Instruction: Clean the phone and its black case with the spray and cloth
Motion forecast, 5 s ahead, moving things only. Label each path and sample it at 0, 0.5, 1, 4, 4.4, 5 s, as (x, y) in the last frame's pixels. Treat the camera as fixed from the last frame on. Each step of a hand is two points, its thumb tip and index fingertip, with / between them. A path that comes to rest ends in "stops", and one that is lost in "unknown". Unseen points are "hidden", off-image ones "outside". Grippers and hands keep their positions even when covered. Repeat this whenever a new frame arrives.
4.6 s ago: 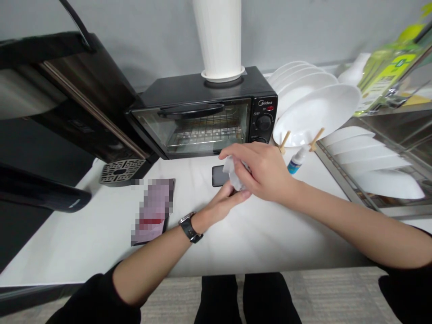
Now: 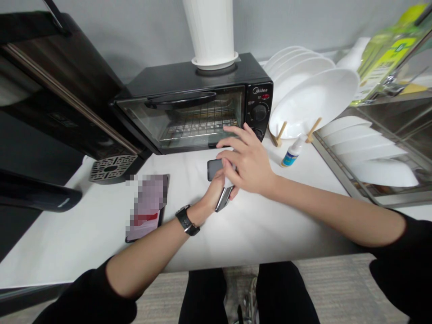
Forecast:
dark smartphone with silver edges: (227, 190) (240, 161) hidden (255, 214) (260, 188) (241, 198)
light grey cleaning cloth: (226, 171) (227, 168) (224, 176) (266, 216) (250, 203) (234, 189)
left hand: (235, 162)/(235, 181) (223, 175)/(227, 175) unknown
right hand: (220, 167)/(214, 167) (205, 209)/(198, 187) (226, 158)/(218, 154) (264, 182)/(263, 205) unknown

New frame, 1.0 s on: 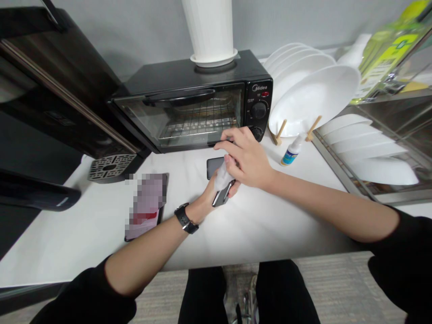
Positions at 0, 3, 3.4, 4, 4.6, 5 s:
dark smartphone with silver edges: hidden (254, 212) (260, 186) (241, 196) (241, 191) (246, 190)
light grey cleaning cloth: (223, 175) (265, 214) (249, 201) (233, 188) (248, 178) (256, 172)
right hand: (226, 156)/(217, 152) (263, 180)/(263, 203) unknown

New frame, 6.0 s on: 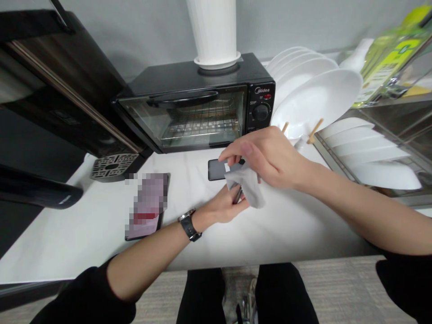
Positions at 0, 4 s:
dark smartphone with silver edges: (239, 193) (237, 202)
light grey cleaning cloth: (246, 183) (251, 193)
right hand: (235, 148)/(222, 161) (230, 147)/(230, 171)

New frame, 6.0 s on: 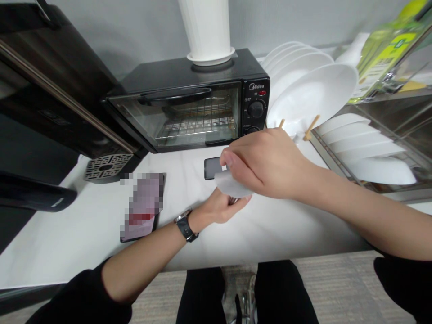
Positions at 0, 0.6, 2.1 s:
dark smartphone with silver edges: (234, 199) (234, 200) (236, 208)
light grey cleaning cloth: (232, 184) (246, 190) (258, 203)
left hand: (252, 197)/(242, 204) (254, 201)/(249, 195) (255, 215)/(256, 204)
right hand: (221, 154)/(237, 170) (220, 182)/(231, 186) (253, 217)/(229, 217)

